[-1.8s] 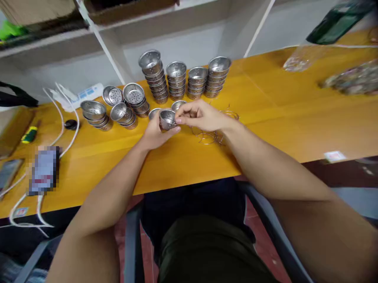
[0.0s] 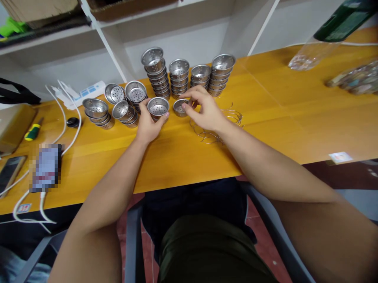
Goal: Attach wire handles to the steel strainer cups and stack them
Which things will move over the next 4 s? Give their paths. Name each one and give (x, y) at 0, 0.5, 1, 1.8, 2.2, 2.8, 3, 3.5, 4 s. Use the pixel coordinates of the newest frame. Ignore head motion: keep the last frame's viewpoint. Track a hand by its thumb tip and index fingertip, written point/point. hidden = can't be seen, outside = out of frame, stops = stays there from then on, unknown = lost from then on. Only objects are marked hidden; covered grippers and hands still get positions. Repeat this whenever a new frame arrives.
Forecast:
steel strainer cup: (158, 108) (150, 100) (161, 111) (163, 111) (164, 112) hidden hidden hidden hidden
steel strainer cup: (181, 108) (181, 108) (181, 108) (181, 108) (176, 100) (168, 110) (167, 110) (166, 110) (163, 108)
curved wire handle: hidden hidden hidden hidden hidden (193, 122) (189, 121) (190, 112) (190, 106)
left hand: (168, 116)/(151, 99) (158, 107)/(142, 92) (168, 119)/(155, 102) (170, 120)/(158, 102) (182, 123)/(163, 92) (175, 120)/(163, 95) (177, 121)/(162, 96) (178, 122)/(158, 98) (177, 123)/(159, 93)
right hand: (175, 108)/(175, 100) (178, 102)/(179, 102) (181, 103)/(182, 104) (186, 115)/(184, 110) (180, 112)/(181, 108) (198, 116)/(193, 118) (199, 119)/(196, 121) (194, 116)/(192, 116) (186, 104)/(185, 105)

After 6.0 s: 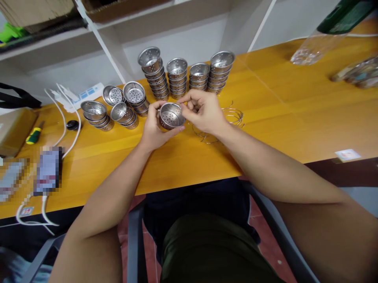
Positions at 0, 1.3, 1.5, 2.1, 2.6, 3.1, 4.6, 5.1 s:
curved wire handle: (178, 108) (175, 116) (175, 117) (174, 120) (175, 118) (180, 118) (171, 121) (171, 122)
left hand: (183, 132)/(165, 103) (182, 133)/(168, 103) (182, 132)/(166, 100) (183, 129)/(164, 98) (173, 134)/(164, 103) (176, 133)/(170, 108) (180, 131)/(171, 106) (180, 130)/(170, 106)
right hand: (174, 107)/(174, 108) (177, 126)/(178, 115) (173, 130)/(176, 120) (173, 134)/(179, 122) (175, 131)/(179, 120) (184, 131)/(184, 120) (173, 128)/(179, 119) (172, 129)/(179, 120)

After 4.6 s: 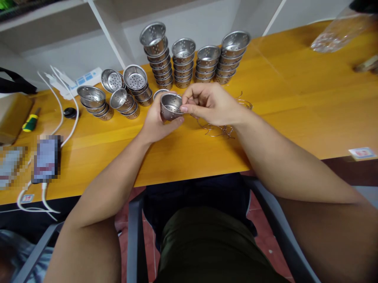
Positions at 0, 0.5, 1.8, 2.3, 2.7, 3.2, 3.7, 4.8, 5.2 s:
steel strainer cup: (171, 107) (171, 106) (163, 93) (160, 92) (161, 93) (162, 93) (157, 91) stops
steel strainer cup: hidden hidden hidden hidden hidden hidden hidden (152, 60) (180, 111)
steel strainer cup: (153, 35) (153, 35) (153, 35) (153, 35) (153, 35) (153, 35) (153, 35) (156, 45) (214, 61)
left hand: (184, 123)/(175, 95) (184, 122)/(174, 95) (173, 106)/(158, 86) (171, 104)/(159, 92) (172, 104)/(158, 93) (172, 104)/(158, 91) (175, 108)/(155, 79) (175, 105)/(132, 66) (191, 128)/(175, 81)
right hand: (178, 118)/(184, 109) (176, 118)/(183, 110) (176, 105)/(175, 95) (171, 111)/(166, 88) (173, 109)/(166, 92) (173, 109)/(166, 90) (177, 84)/(177, 57) (158, 86)/(144, 41) (193, 80)/(195, 57)

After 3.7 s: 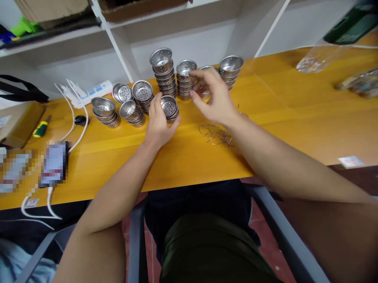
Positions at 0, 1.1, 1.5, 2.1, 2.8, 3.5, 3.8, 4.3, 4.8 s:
steel strainer cup: hidden (162, 78) (185, 120) (182, 117) stops
steel strainer cup: (161, 59) (169, 69) (216, 82) (195, 106) stops
curved wire handle: hidden hidden hidden hidden (202, 128) (219, 111) (208, 95) (196, 99) (189, 105)
left hand: (179, 117)/(162, 92) (179, 115)/(144, 82) (195, 136)/(181, 95) (191, 129)/(180, 103) (191, 129)/(181, 103) (191, 129)/(181, 102) (191, 129)/(178, 104) (186, 135)/(177, 105) (189, 134)/(179, 105)
right hand: (183, 97)/(182, 75) (166, 99)/(157, 63) (197, 95)/(198, 75) (192, 114)/(189, 99) (207, 131)/(210, 131) (210, 104)/(211, 100) (196, 86)/(201, 83) (193, 94)/(195, 98) (185, 109)/(188, 108)

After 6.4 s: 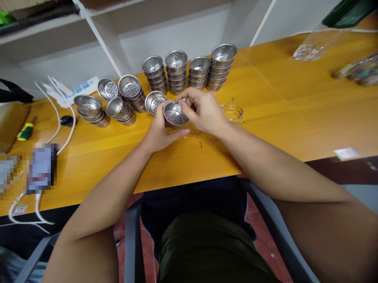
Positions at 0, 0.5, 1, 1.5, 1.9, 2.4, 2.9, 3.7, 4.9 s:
steel strainer cup: (175, 114) (176, 118) (169, 117) (170, 116) (170, 115) (169, 114) (167, 112) (166, 113) (170, 113)
curved wire handle: (178, 105) (176, 111) (175, 114) (174, 117) (174, 117) (174, 118) (175, 114) (174, 118) (177, 118)
left hand: (187, 138)/(174, 101) (190, 137)/(178, 107) (181, 126)/(177, 111) (185, 128)/(176, 107) (184, 128)/(176, 107) (183, 130)/(173, 104) (180, 129)/(165, 98) (180, 132)/(166, 100) (184, 132)/(171, 100)
right hand: (171, 106)/(176, 104) (171, 111)/(175, 109) (174, 124)/(177, 113) (174, 123)/(181, 112) (176, 124)/(181, 113) (175, 124)/(177, 112) (174, 125)/(170, 114) (175, 129)/(172, 120) (172, 128)/(177, 122)

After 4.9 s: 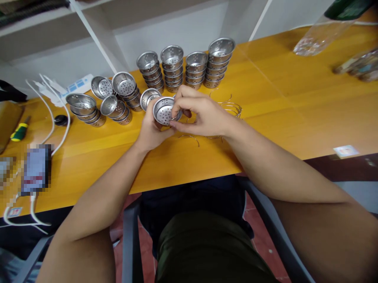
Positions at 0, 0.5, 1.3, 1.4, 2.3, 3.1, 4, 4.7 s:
steel strainer cup: (166, 112) (174, 120) (168, 115) (165, 113) (161, 110) (173, 76) (183, 74) (160, 90)
left hand: (181, 131)/(167, 99) (188, 136)/(177, 106) (182, 130)/(170, 103) (179, 128)/(166, 101) (175, 120)/(161, 98) (171, 118)/(139, 84) (162, 115)/(149, 96) (160, 114)/(147, 96)
right hand: (168, 128)/(173, 120) (171, 113)/(166, 111) (174, 124)/(173, 123) (173, 124)/(173, 122) (169, 123)/(157, 106) (179, 97)/(177, 88) (182, 89)/(184, 80) (158, 107)/(166, 96)

